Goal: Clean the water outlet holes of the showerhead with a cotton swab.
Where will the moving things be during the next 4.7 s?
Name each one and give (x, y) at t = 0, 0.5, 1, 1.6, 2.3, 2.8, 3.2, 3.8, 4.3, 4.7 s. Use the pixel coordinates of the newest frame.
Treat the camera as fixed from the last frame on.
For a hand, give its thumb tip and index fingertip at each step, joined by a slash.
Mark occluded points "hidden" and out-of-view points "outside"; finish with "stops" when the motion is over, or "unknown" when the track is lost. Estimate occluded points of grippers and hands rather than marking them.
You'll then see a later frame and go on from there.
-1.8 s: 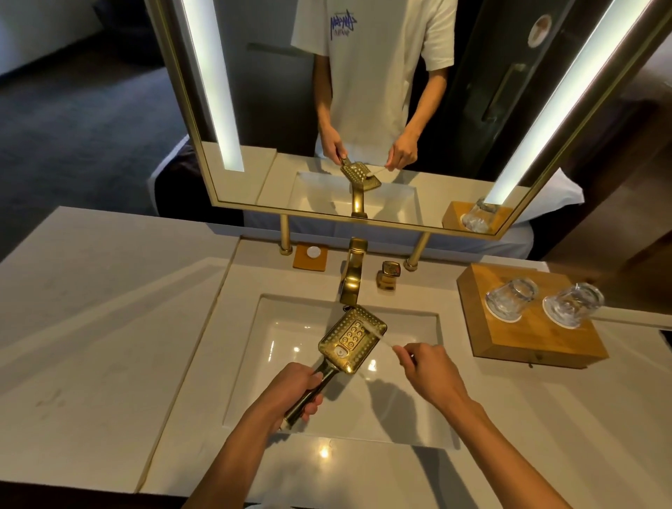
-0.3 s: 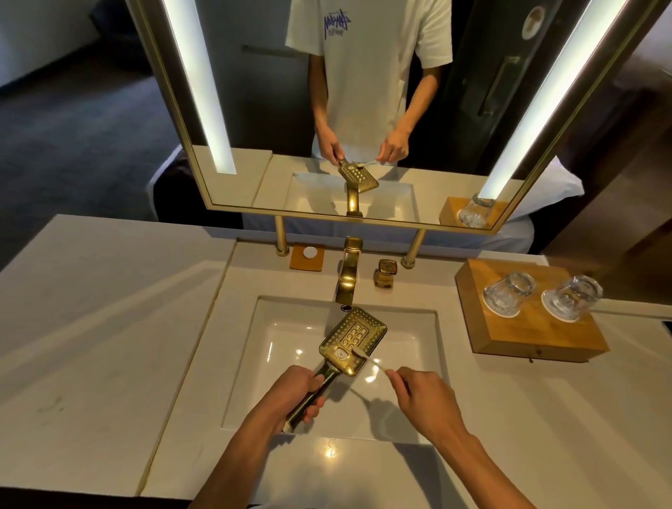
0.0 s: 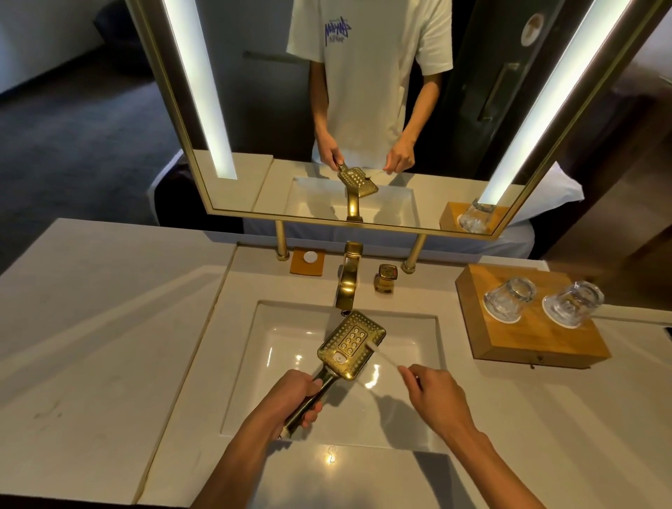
gold handheld showerhead: (341, 357) (339, 355) (337, 356) (341, 359) (347, 358) (351, 360) (351, 363) stops
white toothbrush: (394, 364) (391, 358) (386, 359) (387, 352) (382, 340) (387, 332) (386, 336) (383, 343) (392, 331) (363, 363)
right hand: (400, 368)/(411, 394) (398, 362)/(407, 388) (393, 364)/(400, 389) (392, 354)/(405, 381) (388, 340)/(401, 363) (391, 330)/(402, 350) (389, 335)/(400, 355) (385, 336)/(397, 349) (392, 327)/(403, 335) (369, 357)/(379, 366)

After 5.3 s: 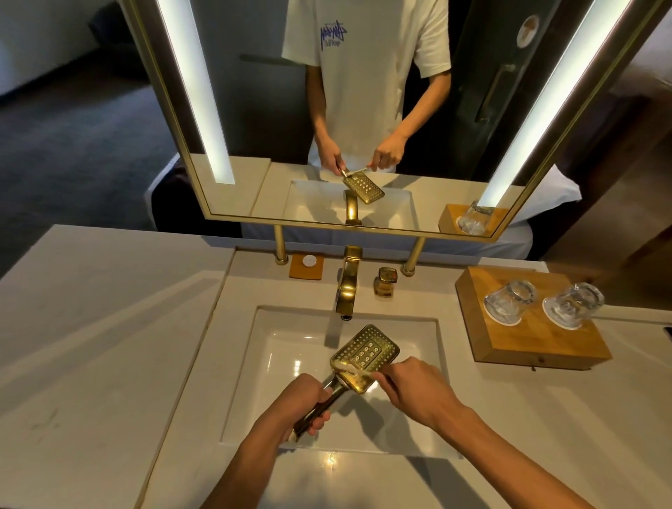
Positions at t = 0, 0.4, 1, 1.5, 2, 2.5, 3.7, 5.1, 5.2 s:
gold handheld showerhead: (354, 369) (352, 368) (352, 366) (348, 366) (346, 365) (343, 364) (336, 364) (343, 370) (342, 368)
white toothbrush: (366, 374) (368, 381) (374, 375) (379, 383) (380, 389) (380, 390) (402, 350) (389, 349) (374, 368)
left hand: (324, 394)/(331, 407) (325, 393)/(331, 406) (324, 392)/(331, 403) (320, 394)/(329, 406) (318, 393)/(325, 404) (316, 392)/(323, 403) (312, 397)/(316, 409) (317, 400)/(324, 411) (315, 398)/(322, 410)
right hand: (373, 372)/(385, 382) (373, 381)/(388, 395) (381, 378)/(397, 396) (388, 385)/(403, 405) (390, 391)/(407, 413) (389, 394)/(403, 414) (408, 354)/(422, 381) (395, 348)/(411, 374) (380, 369)/(399, 392)

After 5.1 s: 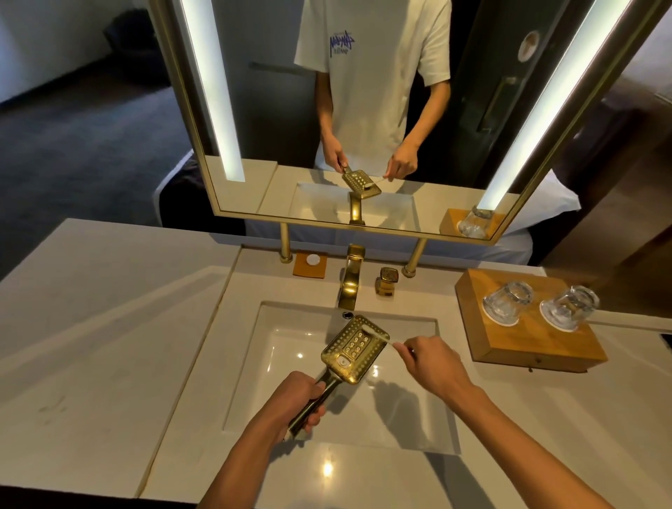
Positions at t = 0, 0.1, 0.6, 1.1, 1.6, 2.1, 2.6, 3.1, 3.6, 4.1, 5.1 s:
gold handheld showerhead: (344, 361) (343, 360) (345, 362) (349, 364) (347, 361) (348, 356) (351, 352) (354, 355) (352, 358) (354, 359) (364, 367)
white toothbrush: (390, 342) (375, 360) (383, 343) (392, 329) (374, 343) (359, 351) (362, 342) (390, 326) (395, 335) (390, 372) (412, 353)
left hand: (318, 389)/(325, 400) (317, 388)/(323, 399) (318, 392)/(324, 402) (321, 392)/(327, 404) (320, 387)/(327, 398) (321, 381)/(328, 393) (324, 377)/(331, 389) (324, 379)/(331, 390) (324, 383)/(331, 396) (325, 386)/(333, 397) (334, 394)/(341, 405)
right hand: (395, 341)/(410, 366) (380, 361)/(398, 384) (386, 341)/(403, 363) (396, 325)/(411, 345) (378, 342)/(393, 360) (368, 349)/(380, 363) (368, 339)/(377, 351) (394, 321)/(406, 337) (401, 331)/(413, 354) (396, 377)/(410, 407) (414, 352)/(425, 379)

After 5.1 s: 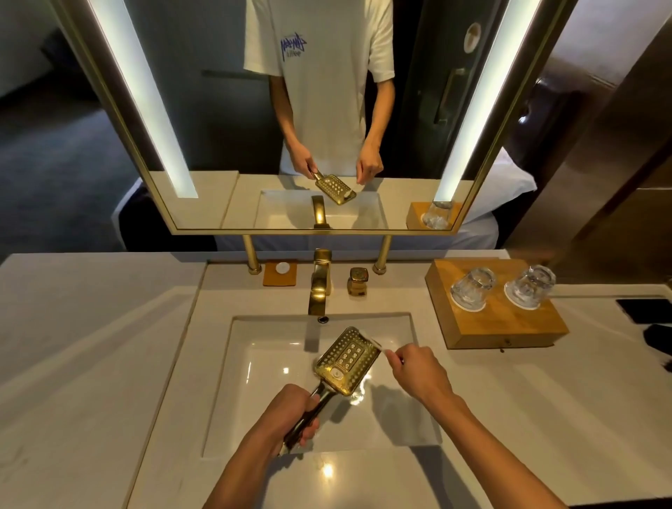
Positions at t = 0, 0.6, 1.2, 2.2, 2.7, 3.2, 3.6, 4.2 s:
gold handheld showerhead: (338, 373) (335, 367) (342, 363) (338, 368) (333, 365) (342, 368) (348, 365) (361, 366)
white toothbrush: (384, 352) (379, 349) (357, 337) (367, 343) (366, 354) (383, 351) (393, 360) (420, 338)
left hand: (311, 404)/(319, 414) (310, 400)/(319, 410) (331, 400)/(341, 414) (324, 405)/(334, 417) (312, 402)/(323, 414) (319, 404)/(330, 416) (325, 402)/(336, 411) (340, 404)/(353, 416)
right hand: (387, 350)/(399, 376) (382, 348)/(393, 369) (367, 348)/(367, 355) (375, 346)/(376, 353) (373, 356)/(380, 374) (387, 354)/(391, 373) (400, 366)/(401, 385) (430, 345)/(424, 361)

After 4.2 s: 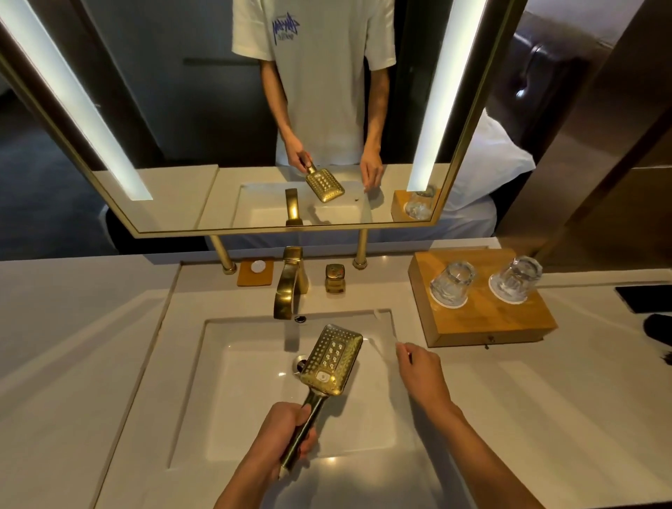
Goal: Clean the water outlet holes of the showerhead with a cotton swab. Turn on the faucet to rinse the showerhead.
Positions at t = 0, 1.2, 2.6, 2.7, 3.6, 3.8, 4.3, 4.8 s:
gold handheld showerhead: (327, 373) (296, 367) (279, 357) (279, 357) (277, 364) (275, 362) (283, 370) (280, 367)
white toothbrush: (395, 338) hidden (409, 354) stops
left hand: (303, 413)/(316, 426) (280, 408)/(289, 415) (260, 388)/(270, 394) (260, 389)/(270, 392) (254, 390)/(258, 398) (253, 385)/(254, 394) (256, 399)/(263, 405) (250, 391)/(255, 399)
right hand: (403, 347)/(397, 364) (385, 322)/(381, 328) (330, 281)/(331, 271) (331, 282)/(330, 271) (324, 277)/(329, 268) stops

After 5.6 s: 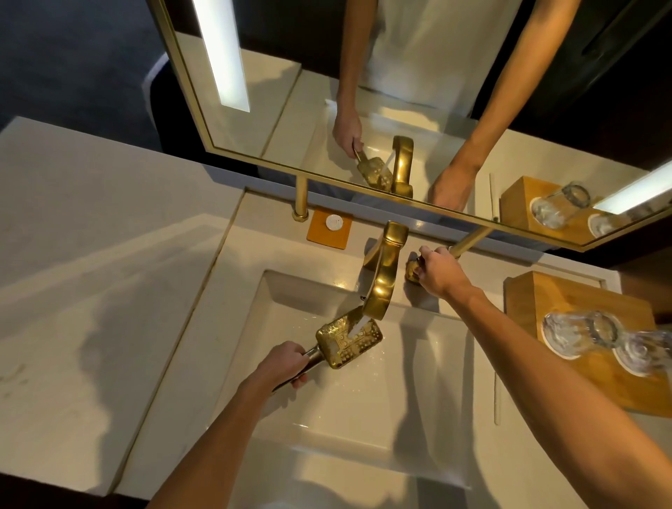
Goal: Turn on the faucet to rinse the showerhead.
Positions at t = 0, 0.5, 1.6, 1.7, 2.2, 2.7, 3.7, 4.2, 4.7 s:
left hand: (302, 360)/(307, 372) (299, 367)/(303, 378) (313, 360)/(322, 366) (316, 358)/(324, 366) (314, 363)/(324, 370) (301, 362)/(302, 375) (294, 365)/(300, 377) (296, 360)/(303, 372) (291, 362)/(295, 373)

